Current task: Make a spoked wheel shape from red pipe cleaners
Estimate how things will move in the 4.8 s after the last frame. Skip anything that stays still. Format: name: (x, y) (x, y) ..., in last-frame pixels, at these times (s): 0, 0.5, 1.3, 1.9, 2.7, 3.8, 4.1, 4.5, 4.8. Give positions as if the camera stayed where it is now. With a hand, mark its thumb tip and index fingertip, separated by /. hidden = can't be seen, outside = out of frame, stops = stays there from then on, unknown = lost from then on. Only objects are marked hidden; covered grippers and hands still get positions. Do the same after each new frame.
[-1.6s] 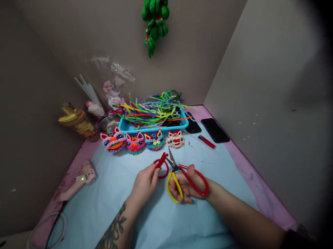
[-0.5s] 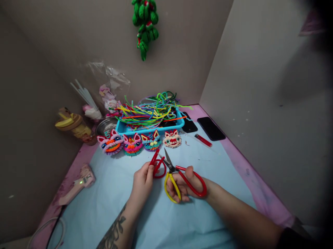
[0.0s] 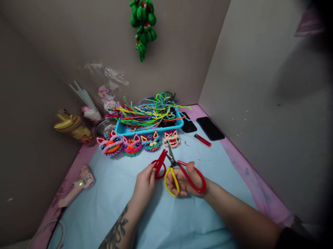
red and yellow scissors: (175, 167) (176, 170) (180, 175) (208, 143) (192, 150) (190, 154) (190, 154) (192, 160) (195, 164)
bunch of red pipe cleaner pieces: (160, 163) (161, 163) (165, 170) (157, 162) (131, 152) (137, 155) (148, 159) (143, 157) (159, 172)
left hand: (156, 168)/(159, 169) (159, 173)/(164, 170) (159, 177)/(163, 181) (152, 171)/(155, 173) (133, 161)/(137, 157) (139, 163)/(139, 159) (146, 168)/(146, 167) (146, 166)/(151, 165) (162, 180)/(165, 180)
right hand: (194, 159)/(173, 183) (197, 164)/(172, 188) (190, 179)/(178, 194) (205, 146)/(201, 156) (191, 152)/(194, 149) (197, 156)/(195, 154) (200, 154)/(197, 153) (195, 156)/(192, 151) (165, 174)/(162, 170)

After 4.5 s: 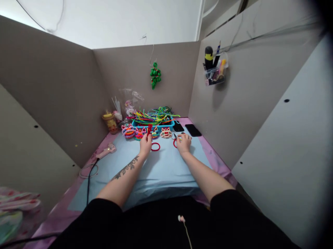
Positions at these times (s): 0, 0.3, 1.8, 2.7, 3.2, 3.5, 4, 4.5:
bunch of red pipe cleaner pieces: (149, 131) (156, 140) (148, 144) (141, 148) (153, 153) (157, 155) (157, 153) (156, 152)
single red pipe cleaner piece: hidden hidden (168, 147) (175, 150) stops
left hand: (150, 135)/(152, 138) (157, 142)/(159, 146) (147, 140)/(149, 143) (141, 144)/(143, 145) (154, 152)/(155, 156) (157, 154)/(157, 158) (155, 155)/(154, 154) (157, 155)/(154, 155)
right hand: (178, 138)/(177, 137) (159, 140)/(157, 140) (168, 143)/(170, 143) (155, 152)/(154, 153) (156, 149)/(157, 153) (157, 150)/(159, 154) (157, 150)/(158, 151) (155, 152)/(156, 152)

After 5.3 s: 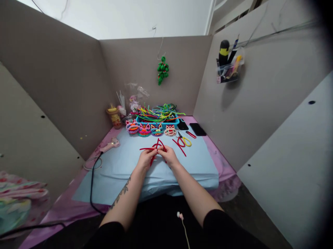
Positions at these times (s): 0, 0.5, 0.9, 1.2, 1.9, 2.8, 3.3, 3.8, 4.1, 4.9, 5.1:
left hand: (158, 150)/(157, 149) (154, 147)/(153, 149) (153, 146)/(152, 148) (152, 146)/(152, 148) (158, 150)/(156, 152) (158, 154)/(153, 152) (159, 154)/(155, 154) (153, 149)/(152, 152) (153, 149)/(151, 152) stops

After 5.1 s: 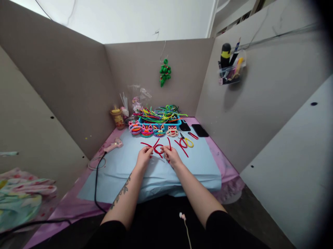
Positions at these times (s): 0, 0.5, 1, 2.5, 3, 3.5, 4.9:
bunch of red pipe cleaner pieces: (154, 148) (160, 143) (163, 130) (166, 133) (167, 134) (163, 131) (164, 133)
left hand: (154, 148)/(152, 151) (161, 145)/(159, 147) (163, 129)/(162, 132) (166, 133)/(166, 137) (167, 134)/(167, 137) (163, 130)/(161, 135) (165, 132)/(163, 136)
right hand: (163, 147)/(161, 149) (160, 145)/(162, 146) (170, 126)/(169, 131) (169, 135)/(168, 135) (169, 135)/(171, 136) (170, 133)/(170, 132) (165, 140)/(166, 137)

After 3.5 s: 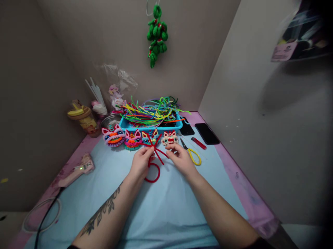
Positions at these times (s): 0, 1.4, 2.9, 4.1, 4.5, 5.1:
bunch of red pipe cleaner pieces: (155, 148) (157, 150) (163, 155) (162, 156) (153, 147) (166, 163)
left hand: (155, 147)/(153, 153) (158, 150)/(156, 155) (164, 155)/(162, 160) (164, 157)/(163, 159) (154, 147)/(153, 153) (166, 163)/(163, 166)
right hand: (167, 152)/(167, 149) (160, 164)/(161, 158) (166, 152)/(168, 153) (163, 156)/(166, 158) (159, 161)/(160, 157) (169, 151)/(169, 149)

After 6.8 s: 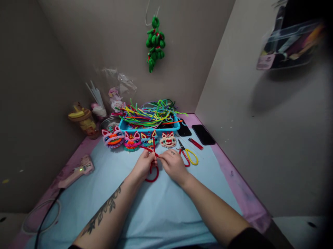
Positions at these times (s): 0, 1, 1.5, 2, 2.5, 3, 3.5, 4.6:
bunch of red pipe cleaner pieces: (155, 154) (162, 152) (164, 151) (164, 151) (166, 151) (159, 151) (148, 146) (161, 153)
left hand: (158, 152)/(154, 155) (164, 158)/(158, 155) (164, 158)/(157, 156) (162, 158)/(156, 155) (160, 162)/(158, 153) (158, 153)/(158, 155) (147, 148)/(146, 148) (160, 153)/(159, 154)
right hand: (161, 157)/(159, 159) (163, 152)/(167, 156) (162, 153)/(164, 155) (163, 152)/(165, 156) (164, 152)/(167, 156) (171, 144)/(167, 151) (151, 163)/(146, 164) (162, 156)/(162, 156)

